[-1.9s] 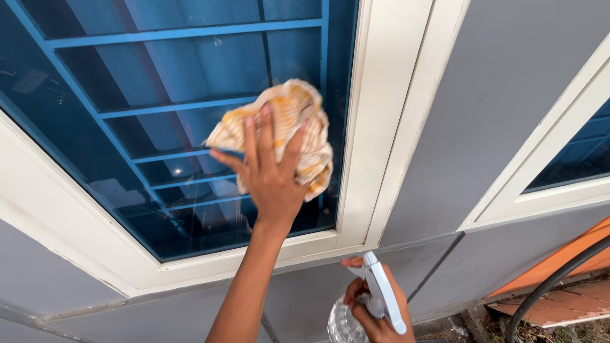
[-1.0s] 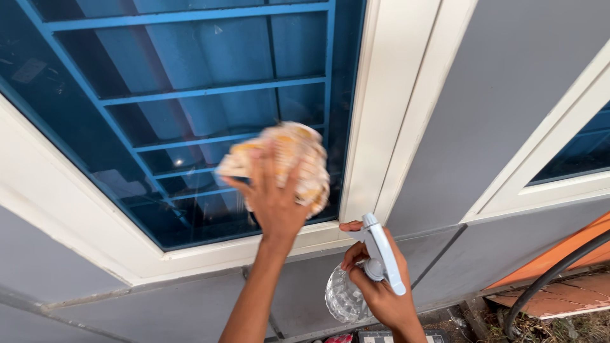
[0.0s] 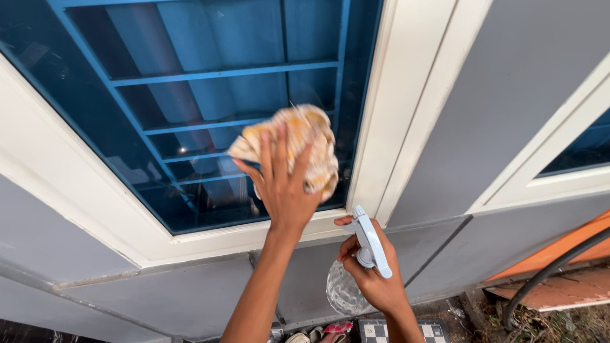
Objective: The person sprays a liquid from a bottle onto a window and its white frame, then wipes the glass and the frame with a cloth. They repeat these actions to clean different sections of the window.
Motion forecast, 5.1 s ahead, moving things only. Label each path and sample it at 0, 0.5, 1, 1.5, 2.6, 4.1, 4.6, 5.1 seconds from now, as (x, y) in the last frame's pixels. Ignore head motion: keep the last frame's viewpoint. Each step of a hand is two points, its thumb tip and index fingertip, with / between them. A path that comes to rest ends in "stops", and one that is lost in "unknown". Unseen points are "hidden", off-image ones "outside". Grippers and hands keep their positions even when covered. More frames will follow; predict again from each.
yellow and white checked cloth: (290, 152) (254, 130) (294, 123) (284, 118) (273, 94) (253, 82) (246, 70) (304, 69)
clear spray bottle with pale blue trigger: (359, 266) (364, 268) (365, 268) (362, 268) (362, 211) (363, 250) (366, 262) (368, 274)
left hand: (328, 177)/(315, 146) (300, 141)/(277, 117) (331, 156)/(326, 122) (322, 153)/(313, 112) (317, 131)/(302, 90) (309, 127)/(286, 81) (302, 105)/(278, 54) (350, 109)/(339, 56)
right hand: (348, 259)/(341, 222) (354, 260)/(347, 221) (356, 263)/(352, 224) (350, 261)/(348, 222) (352, 203)/(349, 163) (356, 244)/(356, 199) (360, 254)/(359, 212) (363, 268)/(360, 225)

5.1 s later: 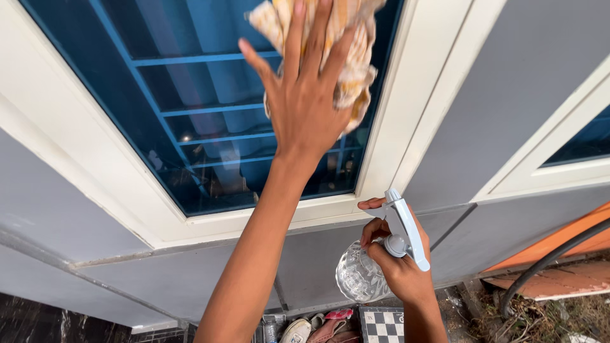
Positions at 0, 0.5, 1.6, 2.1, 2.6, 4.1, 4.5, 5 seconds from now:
yellow and white checked cloth: (319, 48) (221, 62) (173, 121) (212, 108) (276, 114) (208, 79) (135, 139) (252, 123)
clear spray bottle with pale blue trigger: (378, 252) (376, 258) (302, 272) (297, 274) (299, 270) (304, 259) (309, 260) (306, 266)
left hand: (363, 90)/(357, 34) (278, 88)/(244, 36) (227, 147)/(183, 102) (254, 142)/(235, 97) (307, 157)/(297, 111) (262, 124)/(227, 73) (195, 150)/(144, 116) (290, 160)/(273, 115)
right hand: (373, 247)/(372, 205) (370, 254)/(367, 212) (296, 263)/(292, 225) (291, 268)/(286, 228) (292, 263)/(289, 224) (299, 255)/(295, 218) (303, 256)/(300, 218) (300, 261)/(293, 223)

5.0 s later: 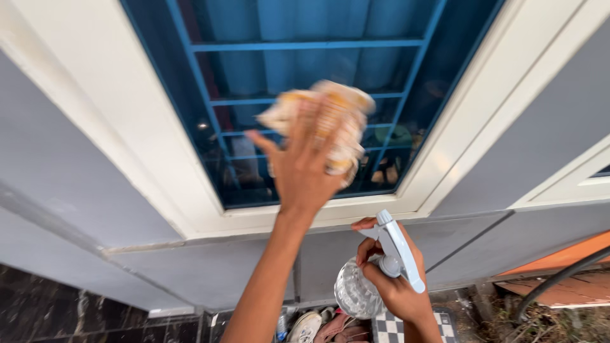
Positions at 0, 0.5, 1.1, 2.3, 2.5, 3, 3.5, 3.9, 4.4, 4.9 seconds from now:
yellow and white checked cloth: (319, 124) (351, 142) (341, 142) (345, 144) (372, 171) (381, 169) (355, 160) (320, 186) (303, 193) (286, 184)
clear spray bottle with pale blue trigger: (376, 271) (402, 259) (420, 261) (415, 223) (415, 230) (424, 238) (426, 241) (422, 247) (400, 256) (362, 256)
left hand: (352, 162)/(346, 116) (378, 172)/(376, 130) (373, 167)/(370, 132) (377, 173)/(372, 136) (373, 194)/(398, 164) (379, 202)/(402, 176) (382, 186)/(384, 156) (339, 197)/(343, 180) (323, 211)/(326, 189) (311, 207)/(308, 174)
right hand: (368, 265)/(362, 227) (396, 253)/(396, 214) (413, 256)/(411, 216) (404, 211)/(405, 185) (405, 218)/(406, 192) (416, 226)/(417, 201) (417, 230)/(416, 203) (415, 238)/(417, 208) (392, 252)/(390, 214) (357, 252)/(352, 216)

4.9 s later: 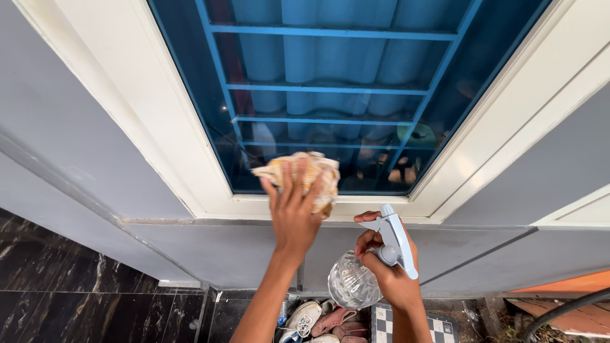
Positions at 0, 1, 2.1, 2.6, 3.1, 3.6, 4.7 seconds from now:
yellow and white checked cloth: (300, 179) (245, 199) (239, 110) (243, 191) (252, 201) (180, 177) (185, 173)
clear spray bottle with pale blue trigger: (370, 263) (284, 277) (295, 278) (311, 285) (314, 294) (299, 300) (241, 316)
left hand: (323, 205)/(324, 171) (264, 220)/(253, 187) (262, 140)/(268, 100) (261, 208)/(255, 176) (274, 216)/(262, 185) (210, 185)/(177, 157) (212, 176)/(199, 153)
right hand: (366, 257)/(365, 220) (276, 273)/(268, 241) (290, 275)/(283, 237) (305, 281)/(301, 242) (307, 286)/(301, 254) (293, 293)/(285, 258) (236, 315)/(231, 271)

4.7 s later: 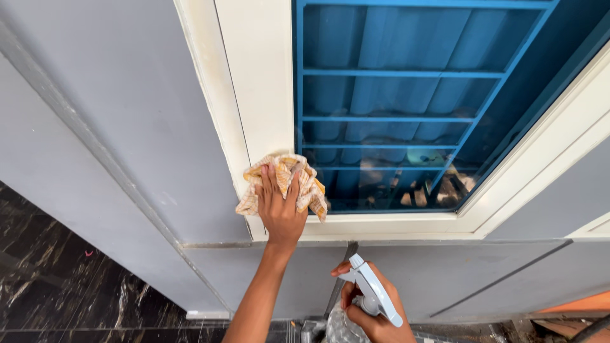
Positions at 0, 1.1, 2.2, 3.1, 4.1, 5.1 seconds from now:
yellow and white checked cloth: (283, 186) (256, 219) (275, 182) (280, 156) (278, 176) (262, 161)
clear spray bottle with pale blue trigger: (356, 310) (337, 311) (353, 308) (357, 309) (343, 256) (316, 207)
left hand: (304, 188)/(298, 167) (269, 241)/(257, 207) (296, 186)/(295, 163) (304, 154)/(301, 129) (302, 181)/(298, 158) (297, 179)/(288, 149)
right hand: (350, 310)/(340, 270) (329, 308)/(318, 271) (347, 306)/(339, 268) (350, 308)/(343, 269) (332, 251)/(326, 222) (299, 200)/(296, 171)

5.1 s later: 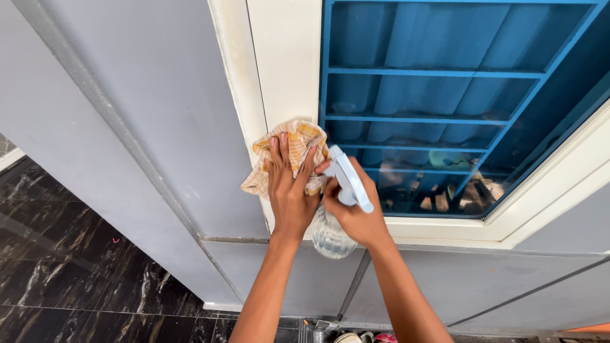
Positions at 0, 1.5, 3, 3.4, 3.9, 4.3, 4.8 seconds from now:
yellow and white checked cloth: (287, 159) (293, 181) (313, 251) (320, 248) (360, 239) (344, 229) (382, 225)
clear spray bottle with pale blue trigger: (340, 208) (357, 223) (356, 311) (365, 316) (395, 300) (412, 274) (429, 262)
left hand: (320, 178)/(314, 148) (321, 197)/(316, 164) (319, 261)/(298, 229) (328, 259)/(307, 228) (375, 253)/(368, 228) (367, 238)/(355, 223) (397, 236)/(391, 212)
right hand: (323, 200)/(321, 170) (344, 215)/(340, 183) (346, 297)/(343, 276) (353, 300)/(351, 280) (387, 286)/(387, 264) (405, 271)/(401, 251) (418, 251)/(414, 231)

